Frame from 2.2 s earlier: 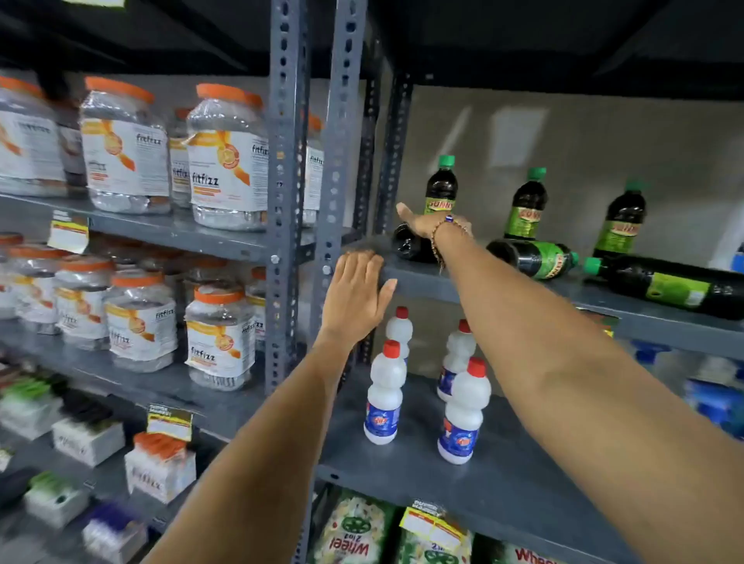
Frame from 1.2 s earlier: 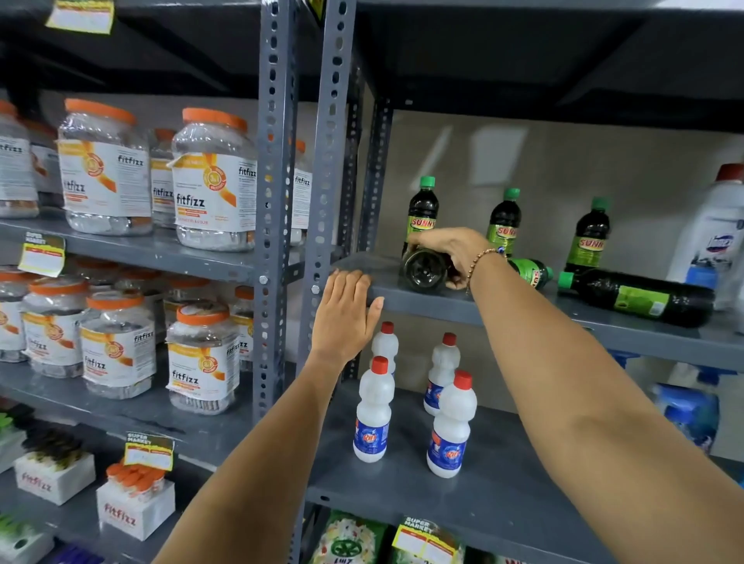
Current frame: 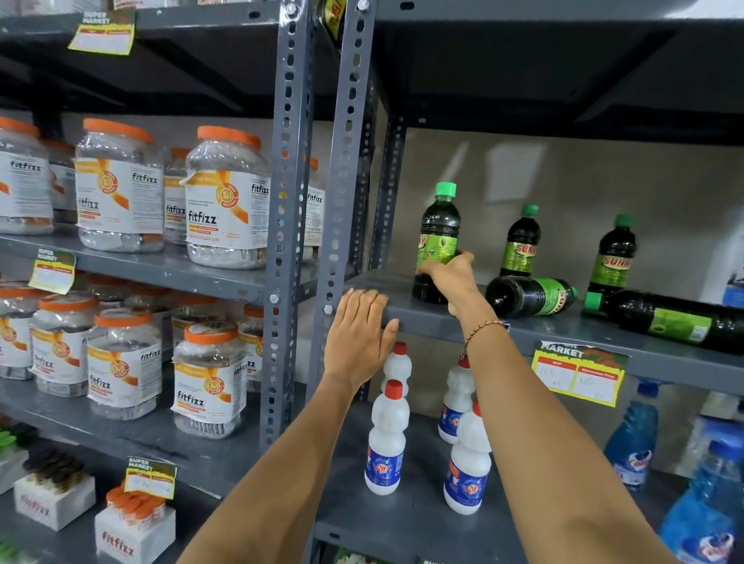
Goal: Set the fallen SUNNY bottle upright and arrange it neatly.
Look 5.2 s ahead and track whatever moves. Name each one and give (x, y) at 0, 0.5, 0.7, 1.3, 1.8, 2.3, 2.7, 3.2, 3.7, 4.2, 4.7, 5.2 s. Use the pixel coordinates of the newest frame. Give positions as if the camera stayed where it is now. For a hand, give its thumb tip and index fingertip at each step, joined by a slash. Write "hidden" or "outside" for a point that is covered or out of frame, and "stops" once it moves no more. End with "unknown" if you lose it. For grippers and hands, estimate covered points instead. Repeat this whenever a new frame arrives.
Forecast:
dark SUNNY bottle with green cap: (530, 297) (530, 297) (530, 297) (530, 297) (530, 297) (530, 297) (530, 297) (530, 297) (530, 297) (530, 297) (530, 297) (552, 304)
left hand: (391, 311)/(378, 302) (391, 311)/(377, 301) (391, 313)/(378, 300) (392, 313)/(378, 302) (390, 316)/(379, 304) (392, 315)/(380, 302) (394, 314)/(381, 302) (432, 273)/(410, 263) (430, 279)/(423, 270) (429, 281)/(420, 267) (440, 278)/(429, 255) (500, 341)/(488, 318)
right hand: (416, 268)/(450, 258) (414, 268)/(454, 258) (416, 270)/(460, 257) (415, 274)/(459, 266) (414, 277)/(454, 269) (418, 285)/(456, 270) (417, 286)/(457, 270) (448, 276)/(448, 284) (445, 278)/(453, 278) (441, 281)/(454, 279) (504, 252)/(543, 271) (533, 278)/(574, 282)

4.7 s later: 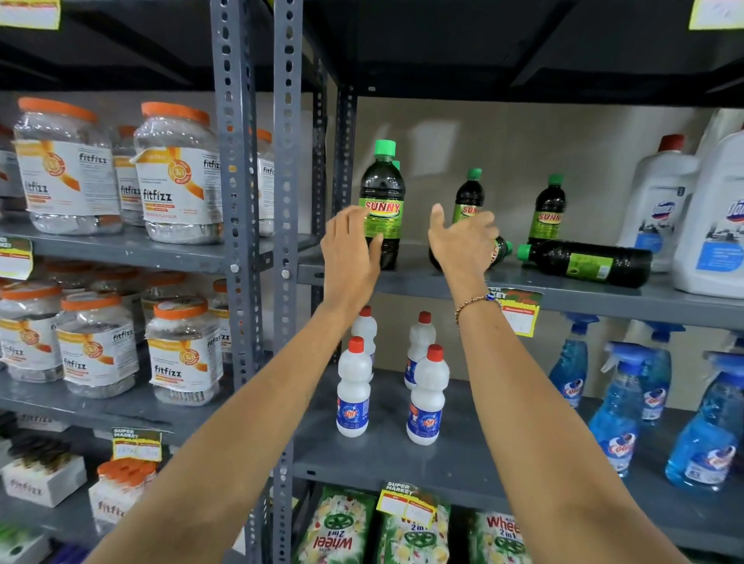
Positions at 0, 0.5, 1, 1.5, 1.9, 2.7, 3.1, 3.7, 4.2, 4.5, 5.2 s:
dark SUNNY bottle with green cap: (494, 251) (481, 256) (488, 262) (485, 216) stops
left hand: (382, 238)/(372, 218) (439, 290)/(430, 272) (443, 289)/(431, 274) (442, 290)/(430, 272) (440, 290)/(429, 272) (441, 292)/(430, 273) (440, 291)/(429, 272) (442, 292)/(431, 273) (442, 292)/(431, 275) (457, 254)/(451, 255) (480, 265)/(468, 255)
right hand: (438, 211)/(474, 227) (463, 233)/(503, 235) (476, 258)/(496, 251) (472, 223)/(508, 220) (458, 233)/(497, 222) (463, 254)/(503, 235) (464, 254)/(497, 238) (465, 253)/(500, 231) (458, 254)/(492, 238) (480, 259)/(505, 244) (486, 261)/(489, 253)

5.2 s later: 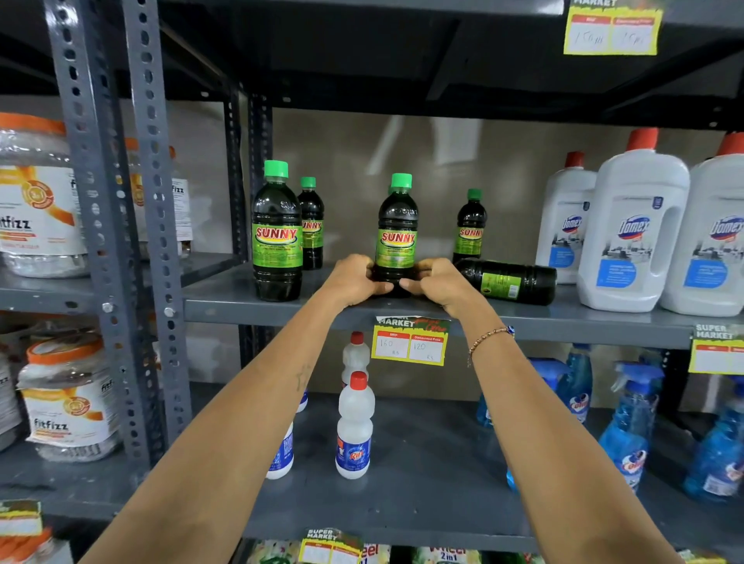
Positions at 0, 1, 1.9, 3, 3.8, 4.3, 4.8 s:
dark SUNNY bottle with green cap: (502, 281) (502, 281) (499, 283) (505, 245) stops
left hand: (391, 290)/(382, 278) (385, 284)/(375, 274) (470, 320)/(456, 307) stops
right hand: (399, 284)/(404, 275) (411, 288)/(419, 276) (500, 295)/(511, 274) (500, 289)/(509, 264) (495, 291)/(519, 263) (497, 294)/(516, 266) (493, 295)/(514, 272)

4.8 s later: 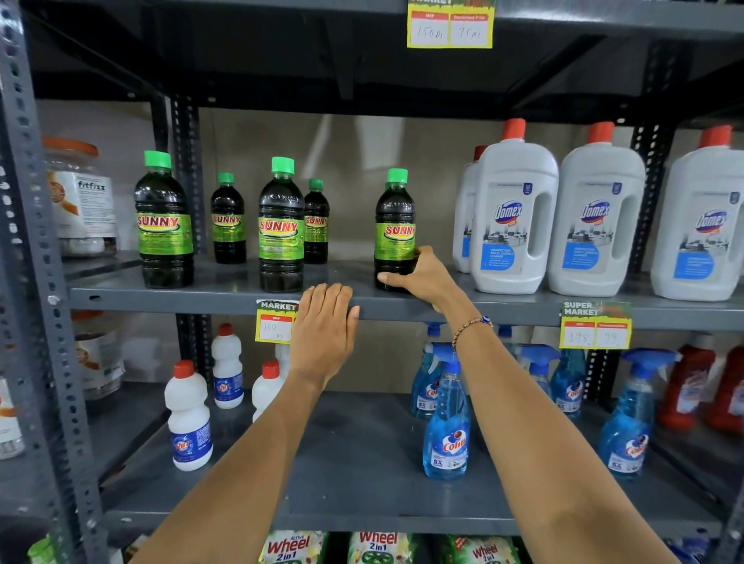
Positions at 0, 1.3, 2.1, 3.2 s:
left hand: (351, 305)/(342, 294) (392, 270)/(378, 250) (374, 258)/(365, 244) (272, 259)/(269, 258)
right hand: (380, 279)/(408, 257) (402, 272)/(408, 259) (425, 251)/(430, 244) (289, 272)/(299, 259)

